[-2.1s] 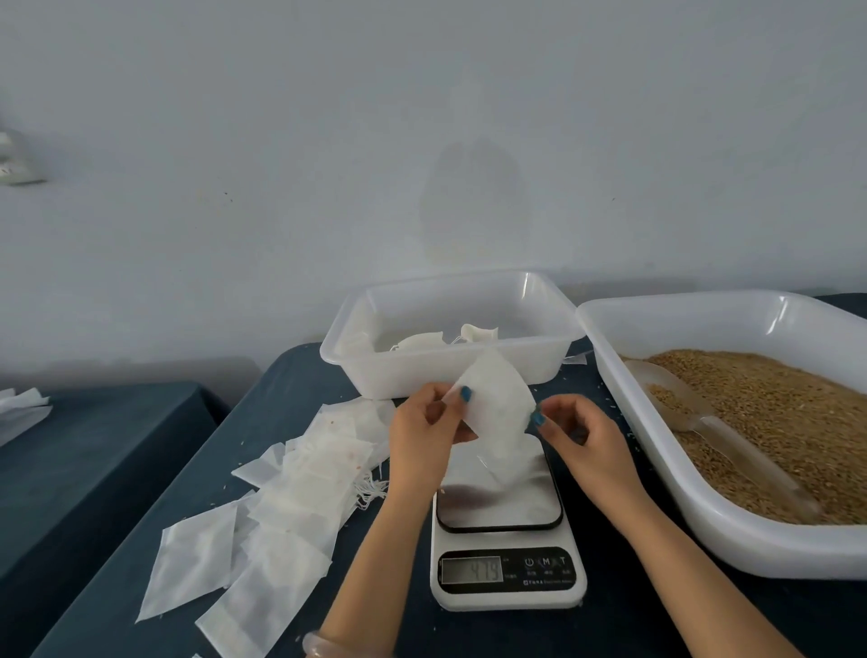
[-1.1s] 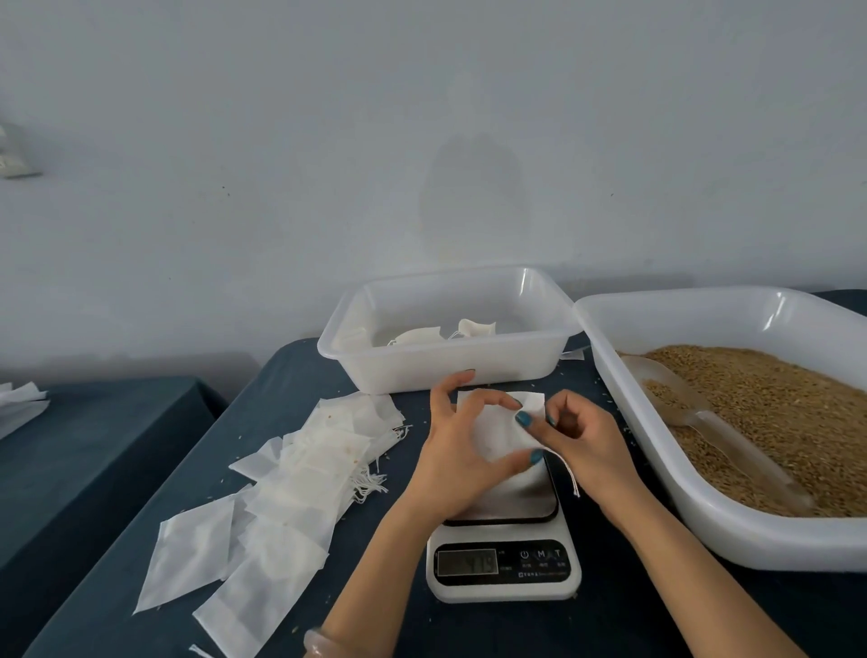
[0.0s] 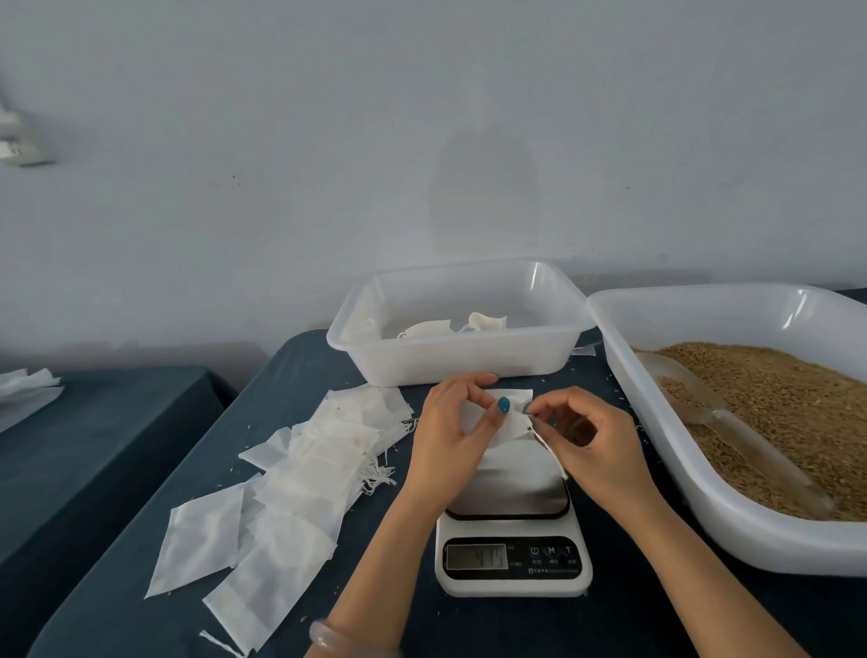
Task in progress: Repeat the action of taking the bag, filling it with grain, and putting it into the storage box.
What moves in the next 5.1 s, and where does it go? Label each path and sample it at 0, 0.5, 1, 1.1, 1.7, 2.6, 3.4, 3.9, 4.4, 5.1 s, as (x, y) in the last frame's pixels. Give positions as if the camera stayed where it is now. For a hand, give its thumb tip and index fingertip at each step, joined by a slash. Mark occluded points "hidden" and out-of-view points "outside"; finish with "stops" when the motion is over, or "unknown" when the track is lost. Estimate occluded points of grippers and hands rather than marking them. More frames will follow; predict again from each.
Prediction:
white drawstring filter bag: (504, 418) (507, 419) (509, 424) (507, 427) (501, 420) (484, 412) (477, 407) (462, 400) (457, 404) (478, 426)
clear plastic scoop: (711, 412) (711, 412) (711, 412) (711, 412) (711, 412) (716, 367) (681, 362) (638, 313) (554, 375) (541, 363)
left hand: (506, 399)/(497, 410) (509, 399)/(500, 402) (523, 438)/(500, 408) (519, 441)/(498, 422) (510, 434)/(488, 420) (497, 425)/(475, 406) (491, 417)/(469, 406) (469, 419)/(462, 398) (469, 425)/(460, 400) (504, 435)/(484, 407)
right hand: (528, 425)/(528, 413) (525, 421)/(520, 415) (515, 423)/(512, 417) (509, 425)/(509, 417) (577, 348)/(561, 336) (733, 382)/(741, 374) (678, 377)/(692, 400) (661, 334)/(653, 334) (599, 371)/(575, 351) (581, 343)/(560, 331)

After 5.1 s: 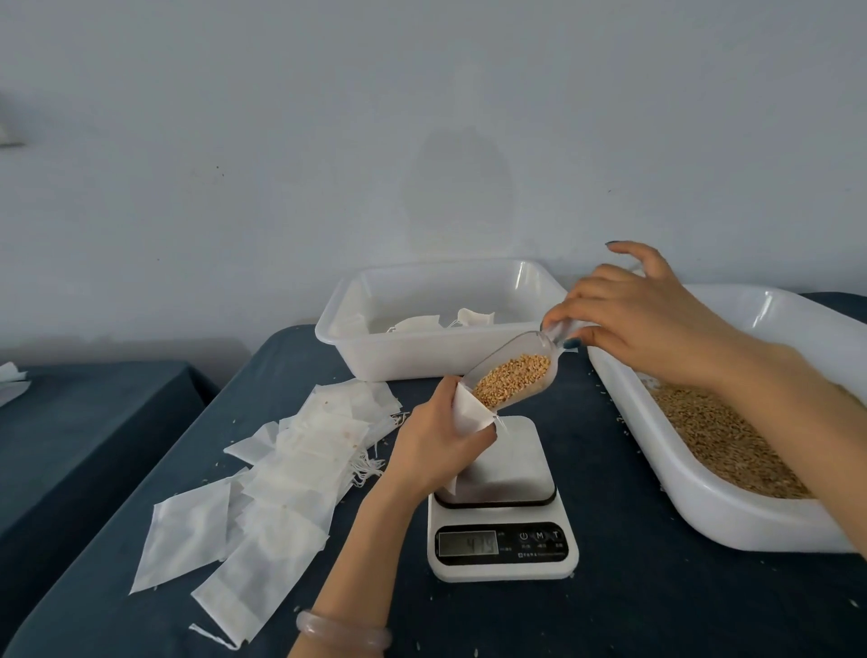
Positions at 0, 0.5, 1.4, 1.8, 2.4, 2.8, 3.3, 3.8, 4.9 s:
white drawstring filter bag: (469, 418) (470, 416) (458, 414) (442, 408) (483, 428) (479, 433) (479, 433) (481, 434) (364, 332)
clear plastic scoop: (535, 354) (531, 352) (557, 344) (660, 332) (681, 400) (688, 403) stops
left hand: (494, 426)/(475, 400) (494, 425)/(476, 396) (471, 394)/(481, 399) (430, 376)/(457, 367) (449, 385)/(462, 372) (408, 369)/(420, 367) (400, 377)/(404, 373) (449, 382)/(437, 424) (322, 332)/(357, 339)
right hand: (570, 337)/(549, 325) (567, 325)/(547, 313) (595, 348)/(576, 340) (684, 337)/(690, 358) (685, 379)/(708, 390) (513, 381)/(517, 387) (558, 408)/(565, 422) (560, 409)/(566, 423) (550, 419)/(559, 430)

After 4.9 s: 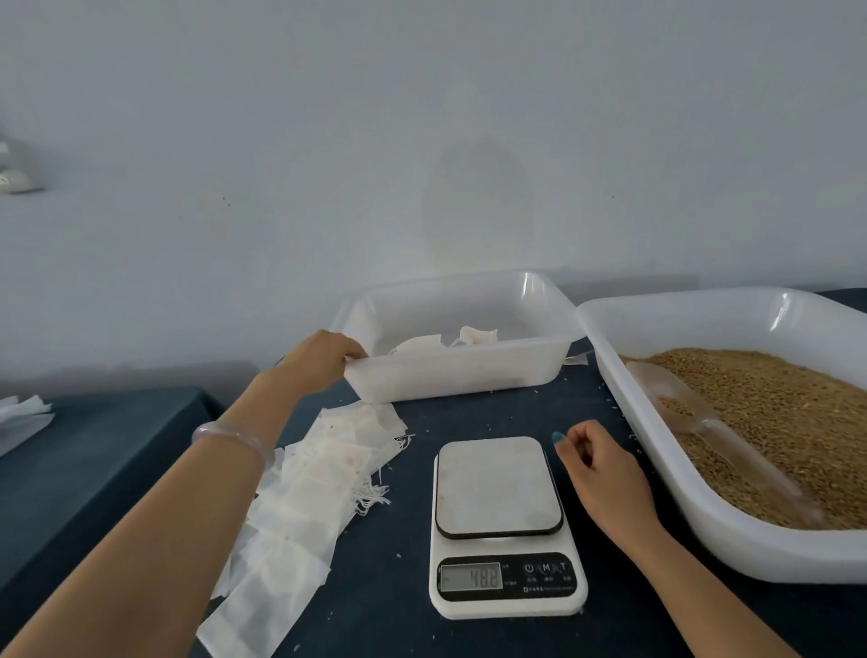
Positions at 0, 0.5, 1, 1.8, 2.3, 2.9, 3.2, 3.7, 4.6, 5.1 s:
white drawstring filter bag: hidden (324, 466) (323, 460) (517, 419) (512, 447) (512, 443) (499, 461) (500, 461) (483, 447) (477, 441)
left hand: (324, 356)/(360, 361) (341, 454)/(349, 439) (333, 444)/(329, 443) (516, 422)/(488, 427) (525, 451)/(481, 446) (523, 450)/(485, 445) (546, 489)/(511, 425) (516, 476)/(510, 434) (476, 458)/(476, 438) (481, 451)/(470, 435)
right hand: (556, 439)/(566, 451) (554, 441)/(565, 454) (556, 442)/(566, 452) (527, 438)/(522, 428) (533, 459)/(531, 453) (520, 469)/(526, 442) (518, 460)/(517, 455) (497, 489)/(510, 469) (620, 347)/(616, 322) (696, 426)/(725, 427)

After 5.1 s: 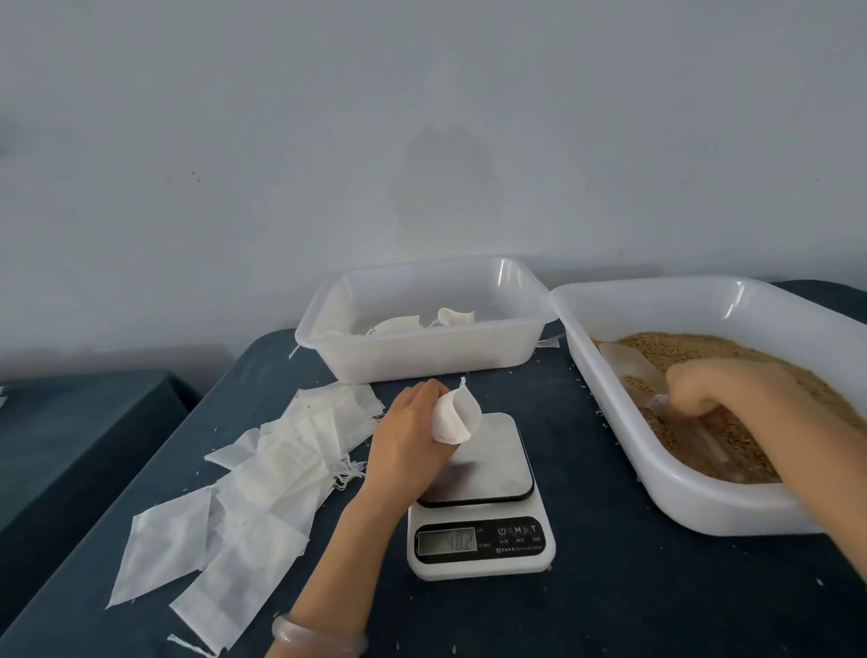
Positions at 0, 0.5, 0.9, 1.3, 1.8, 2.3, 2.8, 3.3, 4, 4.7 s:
white drawstring filter bag: (454, 417) (449, 416) (451, 415) (444, 408) (438, 405) (445, 407) (449, 410) (441, 406) (445, 411) (451, 420)
clear plastic scoop: (653, 391) (668, 348) (633, 383) (638, 364) (650, 353) (654, 351) (639, 333) (534, 336) (538, 363) (519, 368)
left hand: (458, 426)/(448, 410) (460, 426)/(444, 417) (462, 427)/(446, 415) (456, 415)/(435, 410) (460, 410)/(439, 409) (464, 415)/(453, 413) (468, 422)/(457, 415) (460, 430)/(455, 418) (459, 431)/(455, 405) (479, 431)/(462, 411)
right hand: (657, 401)/(682, 402) (686, 385)/(699, 342) (646, 415)/(641, 409) (626, 379)/(636, 396) (646, 351)/(667, 379) (669, 359)/(669, 387) (648, 340)/(659, 363) (560, 332)/(548, 323) (563, 353)/(547, 339) (544, 356)/(526, 330)

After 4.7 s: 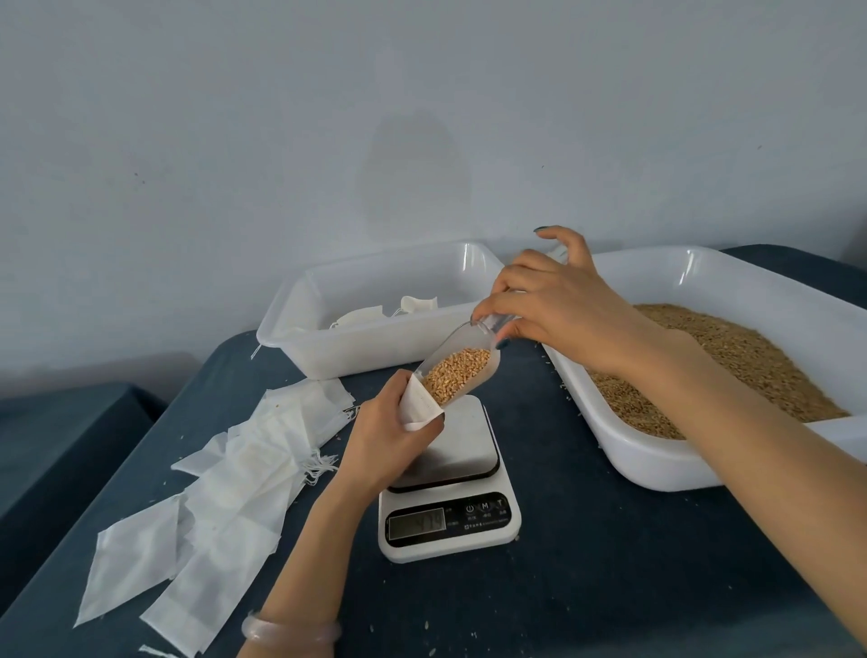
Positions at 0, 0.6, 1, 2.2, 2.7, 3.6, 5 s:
white drawstring filter bag: (417, 406) (415, 401) (413, 400) (423, 406) (430, 430) (430, 430) (313, 324)
clear plastic scoop: (474, 349) (475, 338) (476, 331) (629, 364) (638, 373) stops
left hand: (443, 414)/(426, 396) (440, 406)/(423, 389) (438, 404)/(423, 388) (410, 374)/(412, 363) (403, 390)/(412, 368) (377, 374)/(380, 390) (287, 324)/(306, 321)
right hand: (500, 335)/(481, 311) (502, 322)/(483, 297) (506, 319)/(489, 294) (643, 360)/(651, 358) (465, 338)/(446, 325) (498, 379)/(501, 386) (499, 385)/(493, 392)

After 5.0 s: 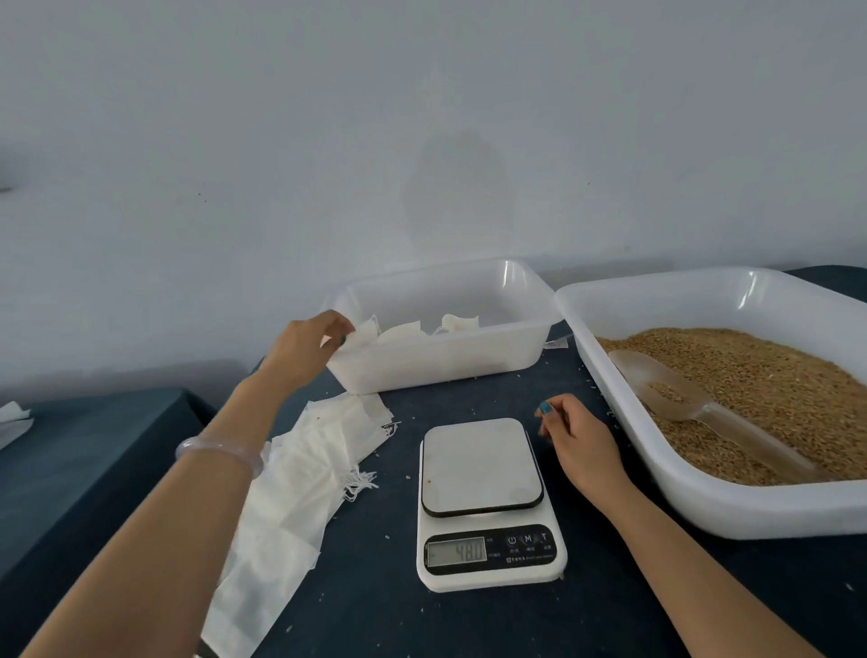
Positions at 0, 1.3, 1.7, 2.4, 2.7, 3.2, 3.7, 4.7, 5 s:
white drawstring filter bag: hidden (322, 423) (474, 395) (499, 426) (501, 438) (494, 432) (489, 428) (491, 437) (485, 435)
left hand: (331, 339)/(349, 336) (306, 406)/(296, 433) (458, 399)/(475, 371) (498, 457)/(505, 388) (498, 464)/(498, 384) (472, 450)/(486, 393) (465, 445)/(476, 386) (504, 455)/(490, 407) (500, 448)/(482, 409)
right hand: (542, 409)/(536, 416) (537, 411)/(536, 415) (515, 404)/(505, 420) (512, 412)/(506, 401) (499, 417)/(527, 416) (497, 425)/(502, 414) (497, 424)/(518, 415) (496, 428)/(505, 437) (484, 448)/(489, 435)

